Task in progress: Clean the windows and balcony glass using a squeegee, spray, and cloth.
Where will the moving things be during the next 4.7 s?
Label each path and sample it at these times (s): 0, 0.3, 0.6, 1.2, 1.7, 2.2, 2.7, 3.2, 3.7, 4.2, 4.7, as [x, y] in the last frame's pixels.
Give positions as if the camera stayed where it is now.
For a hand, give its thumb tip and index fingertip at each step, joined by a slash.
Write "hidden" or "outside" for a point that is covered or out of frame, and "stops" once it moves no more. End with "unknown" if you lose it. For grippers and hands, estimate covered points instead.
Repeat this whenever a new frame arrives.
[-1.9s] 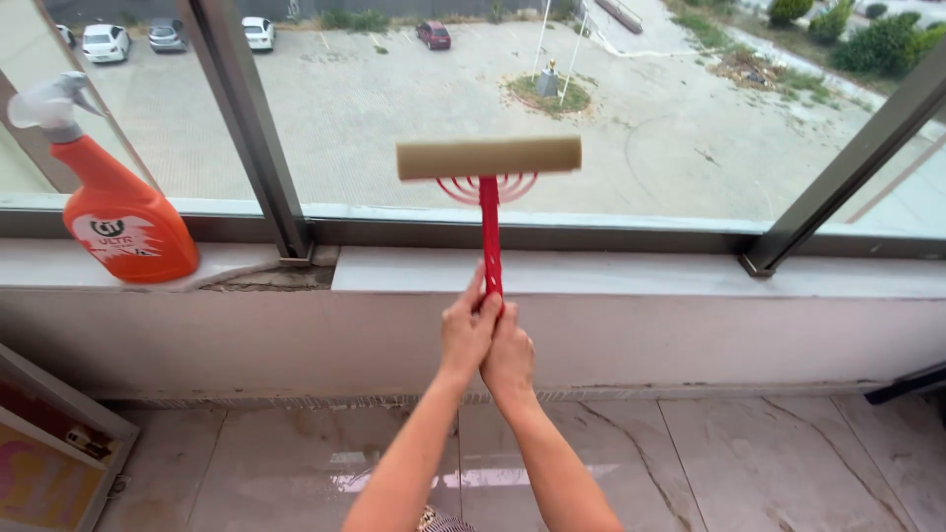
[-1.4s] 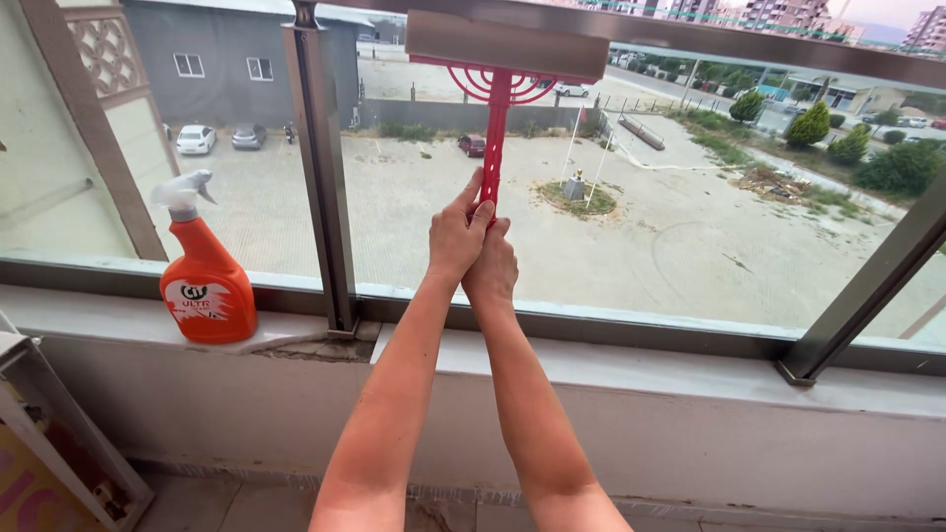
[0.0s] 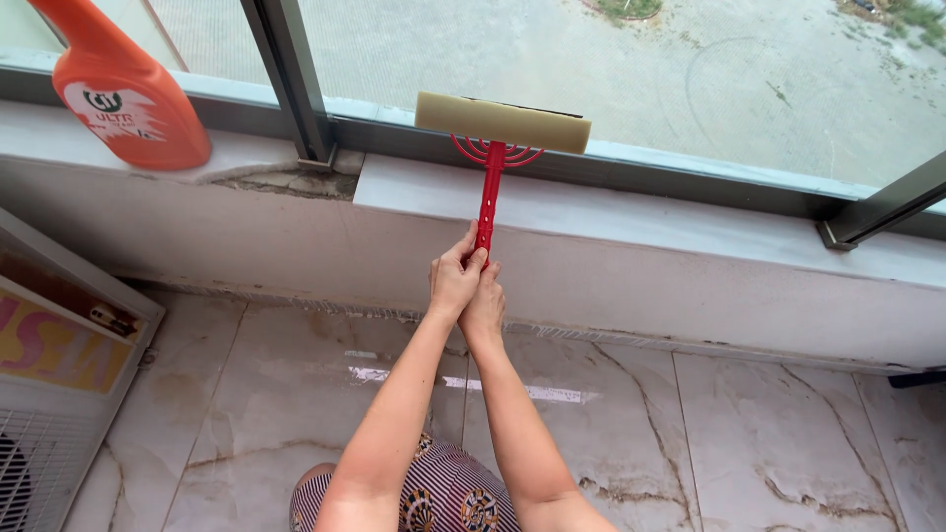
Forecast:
red squeegee with sponge: [495, 155] [489, 179] [498, 206] [478, 192] outside outside [384, 112] [384, 187] [370, 247] [197, 224] outside
left hand: [484, 251]/[474, 220] [479, 268]/[467, 240] [488, 289]/[476, 260] [465, 291]/[451, 253] outside [416, 99]/[400, 39] [409, 220]/[392, 180] [398, 268]/[387, 235] [389, 327]/[379, 293] [339, 327]/[301, 293] outside/[23, 365]
right hand: [459, 271]/[486, 269] [458, 292]/[484, 286] [470, 317]/[493, 312] [447, 311]/[468, 301] outside [388, 124]/[422, 131] [391, 235]/[411, 236] [383, 284]/[403, 287] [372, 351]/[393, 346] [335, 361]/[349, 323] [115, 435]/[147, 431]

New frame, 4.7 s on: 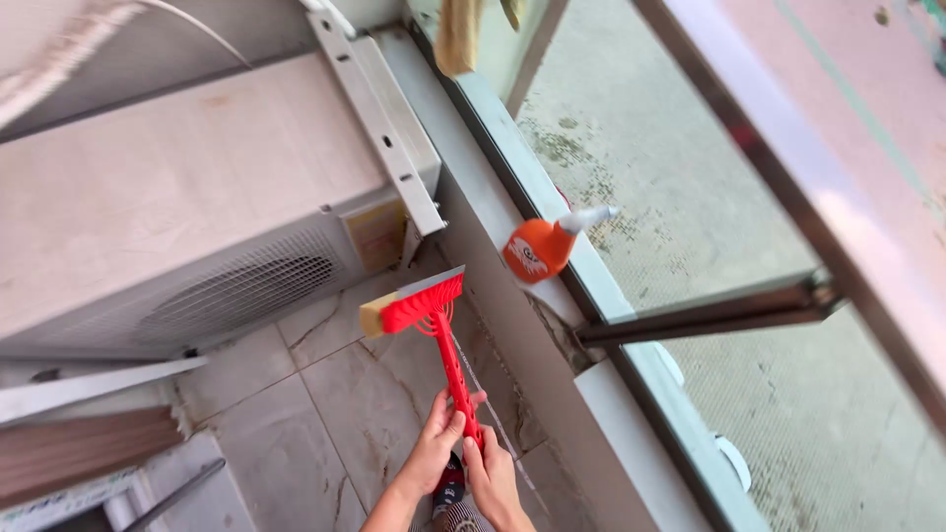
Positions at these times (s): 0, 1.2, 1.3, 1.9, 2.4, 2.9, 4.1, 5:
red squeegee with sponge: [438, 321] [324, 108] [329, 110] [275, 159] [275, 159] [275, 159] hidden hidden
yellow cloth: [458, 33] [458, 33] [458, 33] [528, 17] [504, 140] [599, 409] outside outside
left hand: [461, 410]/[459, 379] [365, 256]/[348, 251] [370, 258]/[351, 252] [380, 210]/[362, 194] [428, 136]/[438, 132] [630, 374]/[649, 355] outside outside
right hand: [468, 440]/[467, 435] [376, 237]/[395, 222] [373, 240]/[392, 221] [503, 32]/[508, 47] [505, 154]/[510, 140] [763, 470]/[715, 482] outside outside

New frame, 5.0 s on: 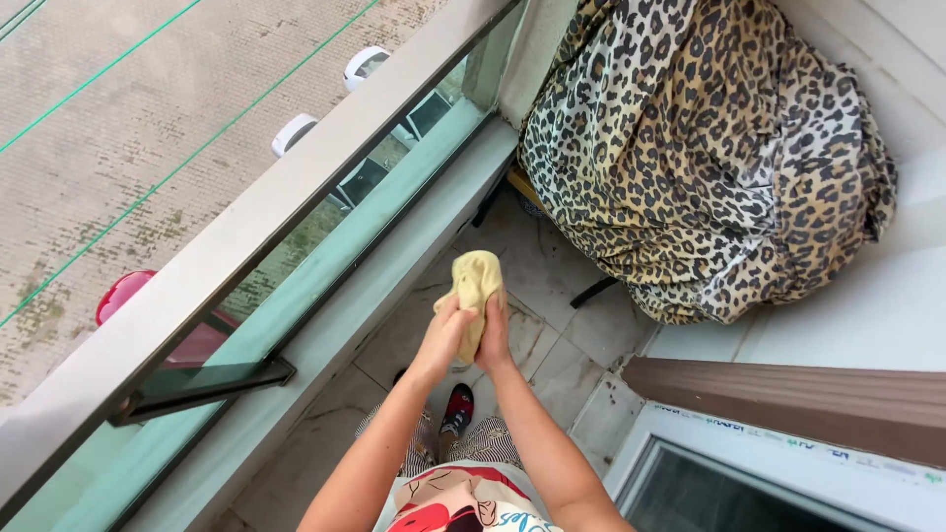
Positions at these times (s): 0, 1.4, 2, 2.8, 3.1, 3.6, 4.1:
yellow cloth: [473, 296] [438, 110] [454, 39] [348, 116] [374, 86] [319, 186] [246, 281]
left hand: [463, 312]/[465, 298] [447, 118]/[438, 102] [447, 142]/[436, 128] [419, 212]/[405, 210] [402, 250]/[388, 248] [344, 333]/[329, 335] [274, 399]/[260, 397]
right hand: [497, 294]/[489, 273] [458, 71]/[462, 72] [469, 14]/[479, 4] [356, 155]/[346, 128] [370, 138]/[359, 121] [316, 229]/[301, 238] [254, 314]/[234, 336]

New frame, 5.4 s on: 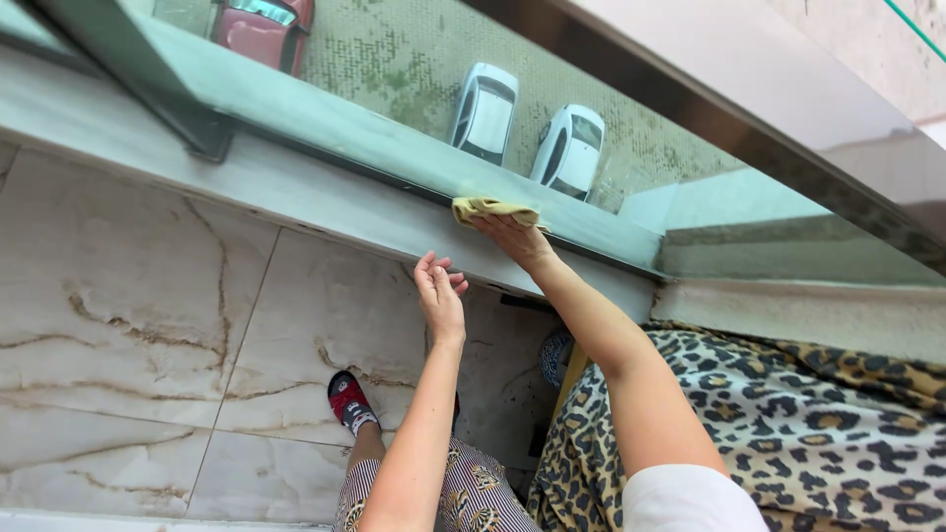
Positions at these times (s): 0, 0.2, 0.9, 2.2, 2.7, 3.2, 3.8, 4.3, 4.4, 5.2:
yellow cloth: [495, 211] [551, 234] [555, 221] [767, 272] [764, 280] [488, 20] [166, 184] outside outside outside
left hand: [436, 267]/[433, 252] [475, 271]/[473, 257] [484, 264]/[481, 247] [599, 289]/[598, 270] [571, 289]/[571, 269] [344, 192]/[343, 167] [114, 202]/[47, 164] outside outside outside
right hand: [486, 230]/[468, 211] [541, 250]/[524, 234] [549, 246]/[527, 227] [804, 267]/[878, 286] [775, 278]/[795, 301] [423, 15]/outside [238, 143]/[234, 147] [52, 179]/[88, 169] outside/[28, 182] [179, 68]/[188, 47]

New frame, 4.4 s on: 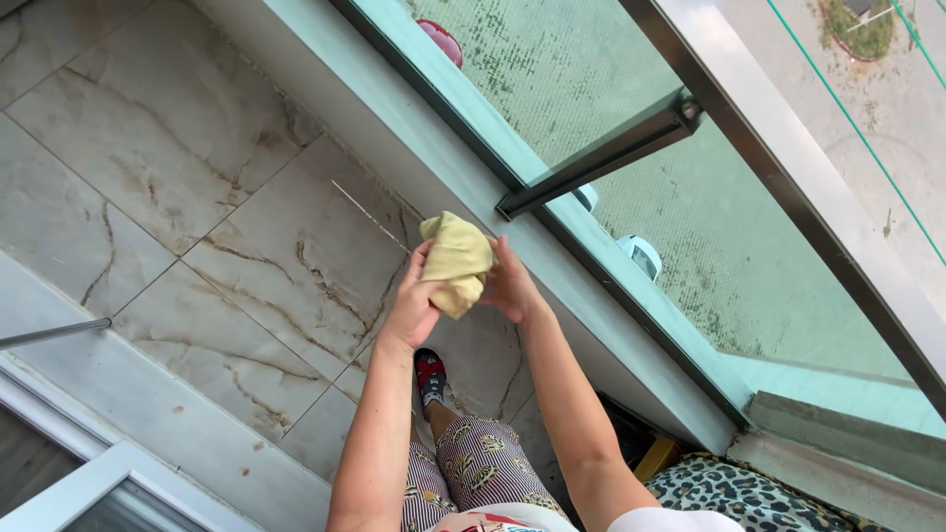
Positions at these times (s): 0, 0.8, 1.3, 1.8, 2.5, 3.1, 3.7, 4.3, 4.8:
yellow cloth: [457, 262] [616, 130] [566, 74] [526, 133] [493, 175] [464, 138] [428, 119] [377, 48] outside
left hand: [435, 261]/[433, 238] [649, 150]/[643, 113] [604, 123]/[596, 81] [555, 144]/[539, 123] [493, 160]/[482, 149] [465, 123]/[455, 112] [430, 106]/[421, 98] [376, 29]/[368, 22] outside
right hand: [488, 244]/[479, 240] [576, 208]/[585, 199] [574, 195]/[576, 194] [547, 182]/[548, 179] [525, 188]/[525, 187] [541, 169]/[537, 169] [500, 130]/[501, 135] [428, 48]/[431, 55] outside

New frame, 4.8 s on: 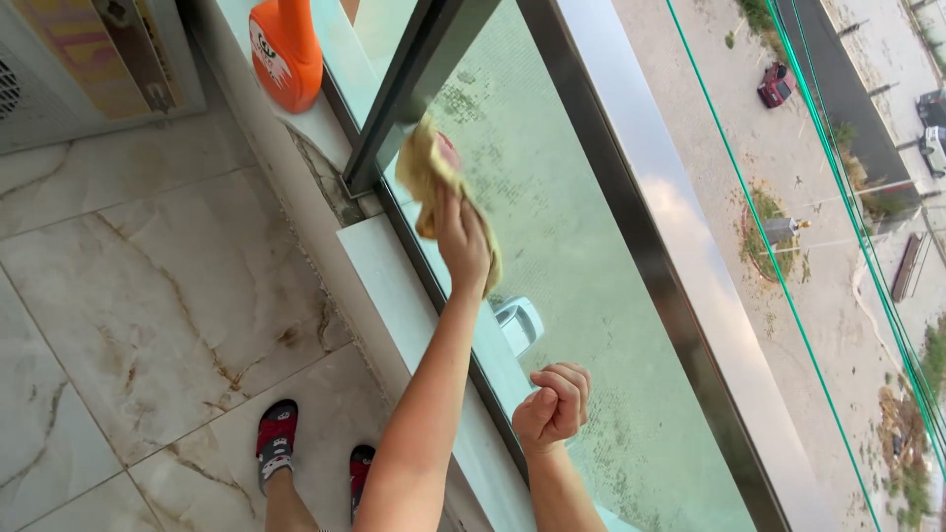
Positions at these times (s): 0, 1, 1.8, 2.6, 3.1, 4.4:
yellow cloth: [443, 195] [431, 260] [526, 309] [531, 439] [607, 507] outside
left hand: [464, 201]/[452, 178] [437, 245]/[424, 237] [554, 345]/[549, 322] [545, 427]/[524, 404] outside/[634, 497] outside
right hand: [553, 386]/[541, 377] [507, 335]/[499, 333] [571, 517]/[557, 490] outside outside outside

